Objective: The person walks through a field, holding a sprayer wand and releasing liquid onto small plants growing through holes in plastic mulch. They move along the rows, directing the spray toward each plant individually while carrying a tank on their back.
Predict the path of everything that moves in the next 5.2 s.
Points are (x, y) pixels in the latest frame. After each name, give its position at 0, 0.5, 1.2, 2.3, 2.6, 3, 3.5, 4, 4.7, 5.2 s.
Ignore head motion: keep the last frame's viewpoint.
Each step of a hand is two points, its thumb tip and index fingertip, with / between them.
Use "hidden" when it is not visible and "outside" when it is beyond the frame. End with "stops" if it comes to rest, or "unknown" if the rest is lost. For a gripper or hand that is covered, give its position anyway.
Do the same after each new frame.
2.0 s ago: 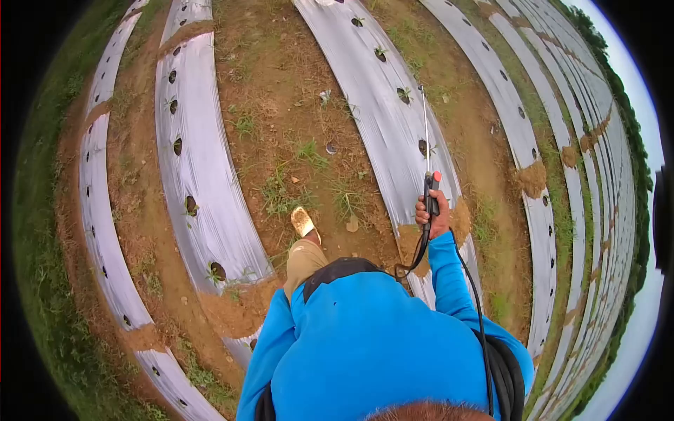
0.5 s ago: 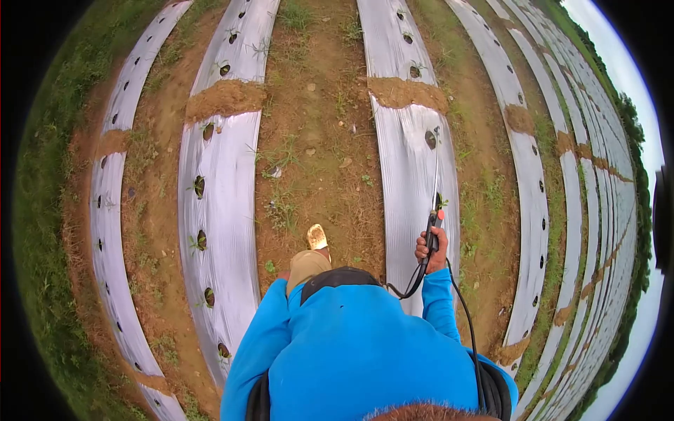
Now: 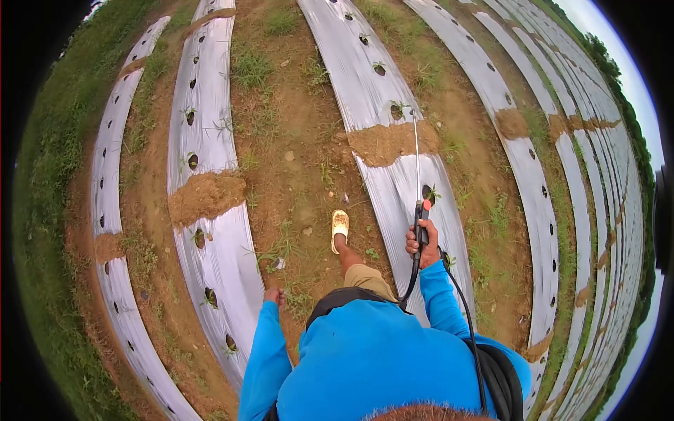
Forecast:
sprayer wand with black and orange handle: (420, 204) (384, 82) (335, 10) outside outside outside outside outside outside outside
left hand: (279, 289)/(280, 291) (264, 188)/(266, 192) (243, 92)/(244, 94) (245, 41)/(245, 44) (242, 13)/(242, 13) (242, 0)/(243, 0) outside outside outside outside
right hand: (423, 221)/(414, 229) (384, 92)/(379, 101) (333, 13)/(329, 20) outside outside outside outside outside outside outside

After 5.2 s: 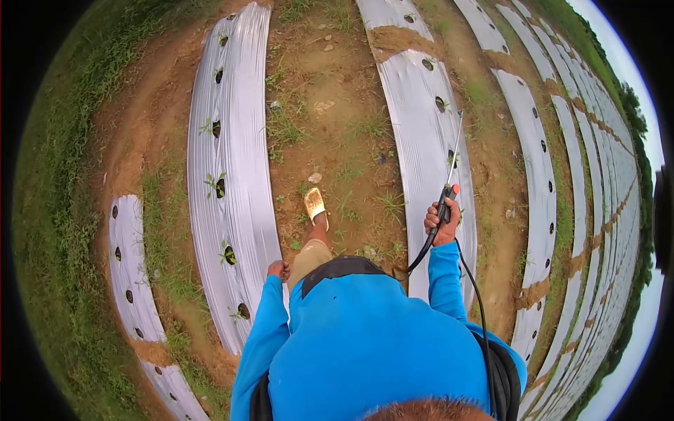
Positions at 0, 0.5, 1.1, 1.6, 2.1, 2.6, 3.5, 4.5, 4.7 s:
sprayer wand with black and orange handle: (449, 188) (434, 81) outside outside outside outside outside outside outside
left hand: (284, 263)/(287, 266) (271, 137)/(273, 141) (264, 96)/(263, 104) (274, 39)/(274, 43) outside outside outside outside outside
right hand: (450, 200)/(439, 206) (438, 92)/(425, 96) (397, 0)/(389, 4) outside outside outside outside outside outside

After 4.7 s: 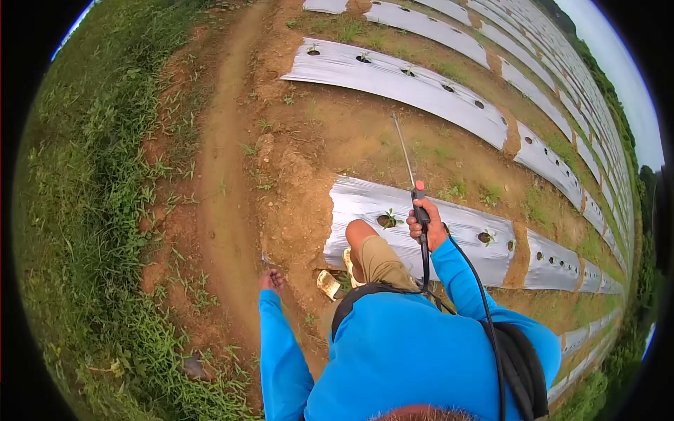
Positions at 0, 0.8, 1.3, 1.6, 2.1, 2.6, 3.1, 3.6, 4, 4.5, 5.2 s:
sprayer wand with black and orange handle: (417, 188) (318, 38) (306, 10) (304, 8) (323, 3) outside outside outside outside (430, 1) (474, 14)
left hand: (271, 271)/(276, 272) (256, 176)/(258, 182) (237, 139)/(238, 143) (228, 106)/(229, 109) (233, 55)/(234, 57) (253, 19)/(253, 22) (277, 1)/(277, 1) outside outside (399, 7)/(397, 7) (460, 18)/(458, 19)
right hand: (419, 200)/(414, 213) (315, 46)/(316, 57) (303, 15)/(303, 24) (302, 11)/(302, 17) (321, 2)/(317, 8) outside outside outside outside outside (469, 9)/(466, 9)

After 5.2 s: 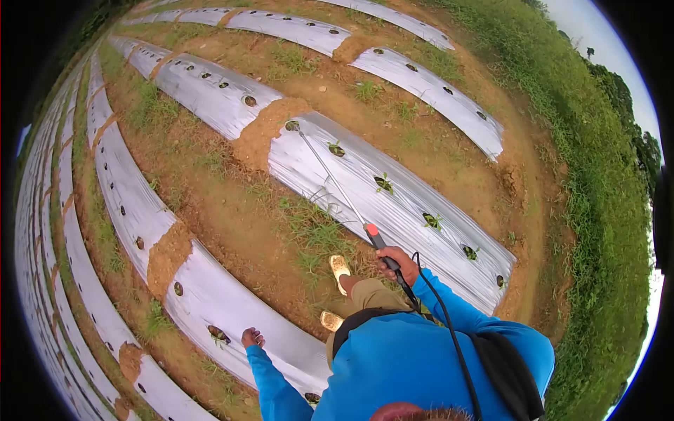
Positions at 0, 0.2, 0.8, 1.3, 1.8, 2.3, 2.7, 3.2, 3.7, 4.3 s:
sprayer wand with black and orange handle: (372, 229) (346, 193) (246, 122) (191, 89) (174, 66) (156, 61) (147, 53) (141, 49) (136, 50) (134, 45)
left hand: (250, 330)/(254, 330) (268, 314)/(272, 315) (221, 289)/(225, 289) (159, 205)/(162, 207) (150, 181)/(153, 185) (137, 140)/(138, 141) (117, 101)/(118, 103) (115, 114)/(117, 117) (116, 105)/(117, 107) (110, 88)/(111, 89)
right hand: (381, 251)/(381, 258) (353, 212)/(353, 221) (249, 131)/(252, 139) (191, 94)/(193, 101) (173, 70)/(174, 74) (156, 62)/(155, 66) (147, 54)/(146, 58) (140, 50)/(140, 53) (135, 50)/(135, 53) (133, 46)/(132, 48)

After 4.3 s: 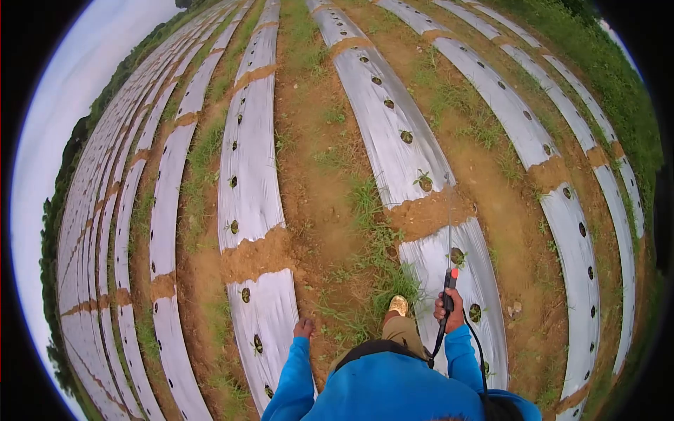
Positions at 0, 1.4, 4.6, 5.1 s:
sprayer wand with black and orange handle: (451, 273) (348, 85) hidden hidden
left hand: (310, 322)/(313, 325) (270, 177)/(272, 180) unknown
right hand: (450, 290)/(443, 297) (348, 89)/(345, 95) unknown

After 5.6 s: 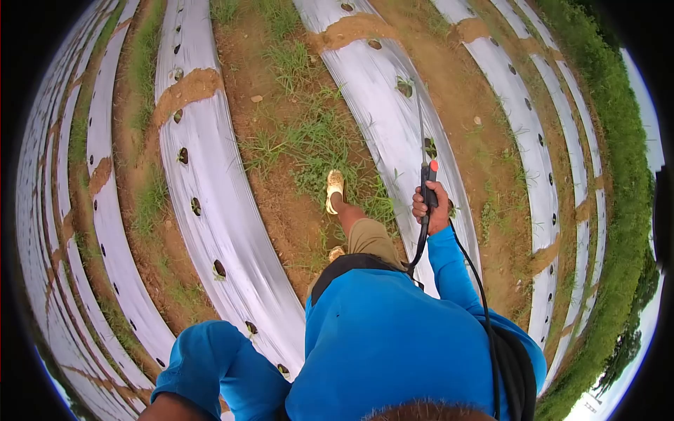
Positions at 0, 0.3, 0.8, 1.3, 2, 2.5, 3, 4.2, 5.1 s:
sprayer wand with black and orange handle: (428, 166) (391, 77) (337, 0) outside outside outside outside outside outside
left hand: outside (240, 127)/(237, 126) (245, 162)/(247, 168) (200, 22)/(203, 25) (215, 23)/(217, 28) outside/(226, 3) outside outside outside
right hand: (432, 184)/(421, 192) (392, 88)/(384, 96) (337, 5)/(333, 12) outside outside outside outside outside outside

